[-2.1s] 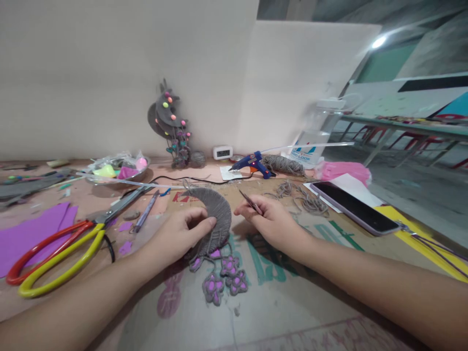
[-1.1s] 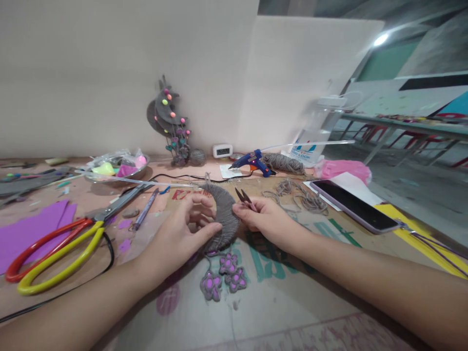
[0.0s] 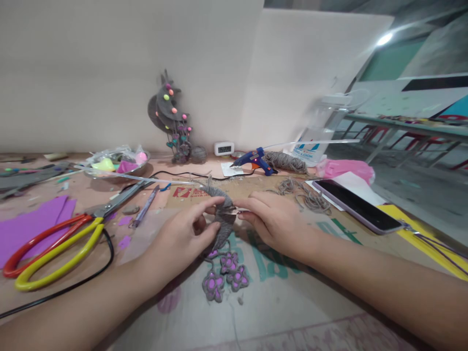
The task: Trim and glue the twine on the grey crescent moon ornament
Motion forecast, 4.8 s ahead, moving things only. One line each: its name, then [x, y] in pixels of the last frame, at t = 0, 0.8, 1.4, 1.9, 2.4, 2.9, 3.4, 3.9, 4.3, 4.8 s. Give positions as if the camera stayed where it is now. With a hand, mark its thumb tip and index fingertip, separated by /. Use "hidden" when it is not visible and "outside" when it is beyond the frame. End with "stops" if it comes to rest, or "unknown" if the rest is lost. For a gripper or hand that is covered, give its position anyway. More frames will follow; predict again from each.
small metal thread snips: [238, 210] [238, 210] [237, 211] [239, 213] [239, 211] [238, 212] [251, 195] [250, 215] stops
left hand: [215, 224]/[222, 200] [215, 225]/[224, 201] [215, 228]/[224, 203] [217, 227]/[224, 202] [216, 227]/[223, 200] [216, 228]/[224, 201] [217, 221]/[218, 201] [220, 215]/[212, 208] [212, 202]/[207, 222] [219, 212]/[209, 228]
right hand: [244, 211]/[236, 205] [244, 211]/[236, 207] [245, 214]/[237, 210] [244, 213]/[235, 205] [244, 212]/[237, 208] [245, 212]/[237, 209] [246, 201]/[242, 191] [233, 216]/[242, 227] [230, 217]/[241, 229] [230, 218]/[239, 229]

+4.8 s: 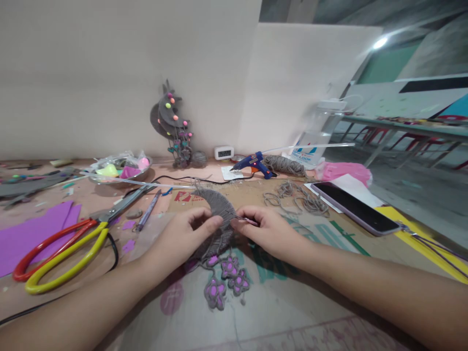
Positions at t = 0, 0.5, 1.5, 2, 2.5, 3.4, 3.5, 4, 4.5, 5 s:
grey twine crescent moon ornament with purple flowers: [227, 219] [226, 220] [227, 219] [234, 219] [234, 219] [234, 221] [234, 222] [236, 221] [236, 219] [234, 211]
small metal thread snips: [248, 220] [247, 221] [246, 214] [250, 204] [250, 204] [252, 203] [252, 203] [254, 200] [256, 199] [255, 196]
left hand: [220, 216]/[210, 231] [218, 214]/[209, 232] [219, 218]/[216, 227] [222, 230]/[228, 228] [222, 227]/[228, 228] [221, 232]/[224, 237] [222, 233]/[224, 238] [220, 221]/[217, 240] [222, 224]/[223, 237] [222, 226]/[218, 233]
right hand: [230, 221]/[239, 232] [230, 222]/[239, 232] [232, 217]/[238, 228] [237, 210]/[248, 221] [237, 209]/[250, 221] [237, 207]/[244, 219] [238, 207]/[243, 219] [239, 205]/[241, 215] [240, 203]/[240, 214] [250, 200]/[243, 190]

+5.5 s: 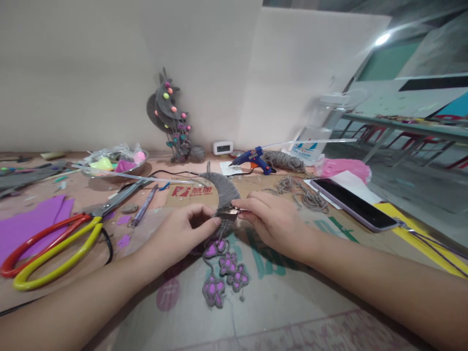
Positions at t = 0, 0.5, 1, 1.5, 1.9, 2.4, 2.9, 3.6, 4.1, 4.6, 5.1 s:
grey twine crescent moon ornament with purple flowers: [228, 201] [228, 200] [226, 202] [226, 211] [227, 206] [225, 203] [226, 206] [220, 210] [221, 210] [225, 218] [223, 216]
small metal thread snips: [235, 211] [235, 210] [235, 210] [234, 211] [246, 199] [254, 196] [250, 213] [258, 199] [256, 204] [249, 213] [246, 220]
left hand: [220, 219]/[215, 226] [220, 219]/[215, 226] [219, 218]/[218, 210] [214, 211]/[212, 220] [201, 198]/[202, 208] [221, 222]/[221, 213] [220, 211]/[218, 222] [212, 202]/[204, 219] [212, 203]/[206, 219] [218, 212]/[214, 218] [222, 220]/[225, 225]
right hand: [243, 211]/[235, 205] [244, 211]/[235, 206] [242, 211]/[235, 204] [240, 214]/[231, 205] [240, 204]/[237, 194] [240, 197]/[251, 203] [231, 214]/[250, 226] [241, 201]/[237, 208] [238, 205]/[236, 217] [229, 215]/[242, 227] [228, 222]/[247, 231]

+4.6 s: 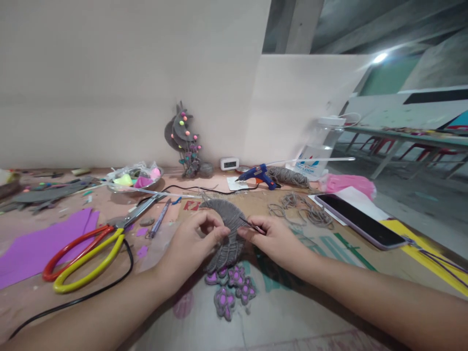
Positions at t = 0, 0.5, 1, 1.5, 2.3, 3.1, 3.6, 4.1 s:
grey twine crescent moon ornament with purple flowers: [233, 232] [232, 230] [237, 222] [234, 227] [238, 234] [242, 226] [241, 226] [240, 232]
small metal thread snips: [255, 227] [253, 234] [261, 216] [254, 218] [260, 217] [261, 207] [259, 208] [262, 217]
left hand: [227, 226]/[224, 231] [231, 234]/[233, 238] [218, 216]/[217, 231] [229, 228]/[229, 239] [232, 237]/[228, 247] [230, 238]/[234, 238] [229, 238]/[234, 239] [230, 237]/[232, 246]
right hand: [237, 229]/[249, 241] [236, 236]/[254, 244] [243, 218]/[247, 229] [238, 220]/[247, 232] [242, 219]/[251, 231] [245, 212]/[259, 226] [245, 213]/[257, 225] [244, 218]/[259, 233]

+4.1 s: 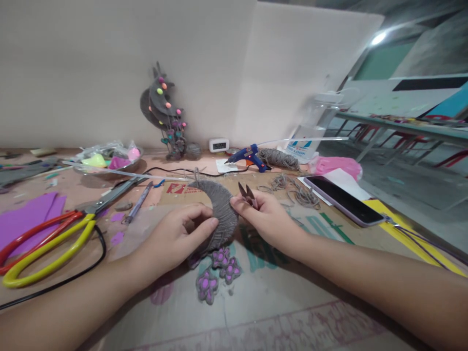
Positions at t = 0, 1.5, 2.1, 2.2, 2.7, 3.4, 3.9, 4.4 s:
grey twine crescent moon ornament with purple flowers: [225, 214] [224, 207] [221, 203] [222, 204] [220, 204] [220, 204] [208, 190] [194, 153]
small metal thread snips: [249, 198] [241, 190] [241, 211] [242, 208] [236, 210] [234, 213] [235, 204] [234, 208]
left hand: [215, 219]/[216, 229] [213, 217]/[217, 200] [206, 217]/[216, 195] [206, 218]/[217, 195] [208, 216]/[217, 194] [208, 220]/[218, 197] [200, 197]/[185, 168] [187, 159]/[181, 134]
right hand: [230, 199]/[246, 214] [235, 192]/[232, 194] [238, 216]/[228, 193] [236, 217]/[228, 192] [240, 208]/[231, 204] [239, 211]/[230, 206] [239, 196]/[233, 189] [186, 152]/[173, 157]

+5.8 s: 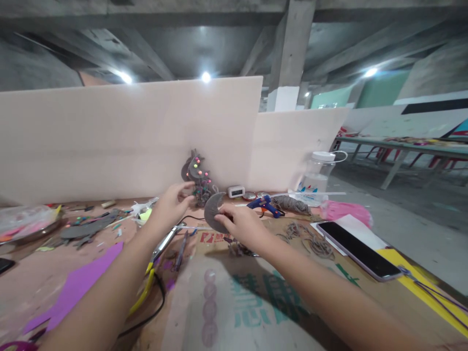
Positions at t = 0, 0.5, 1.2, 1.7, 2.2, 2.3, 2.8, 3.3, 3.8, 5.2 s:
grey twine crescent moon ornament with purple flowers: [211, 213] [207, 200] [190, 172] [190, 172] [189, 174] [189, 174] [191, 174] [189, 172] [189, 173] [222, 265]
left hand: [196, 192]/[195, 192] [214, 176]/[209, 184] [195, 149]/[191, 149] [198, 146]/[196, 145] [198, 155]/[195, 155] [197, 156]/[193, 155] [198, 156]/[197, 154] [198, 150]/[195, 148] [197, 157]/[194, 155] [234, 208]/[230, 218]
right hand: [217, 215]/[217, 218] [224, 214]/[222, 208] [254, 282]/[254, 287] [254, 284]/[255, 288] [255, 284]/[256, 290] [255, 284]/[256, 289] [257, 283]/[257, 291] [256, 284]/[256, 291] [254, 284]/[253, 289] [246, 285]/[243, 288]

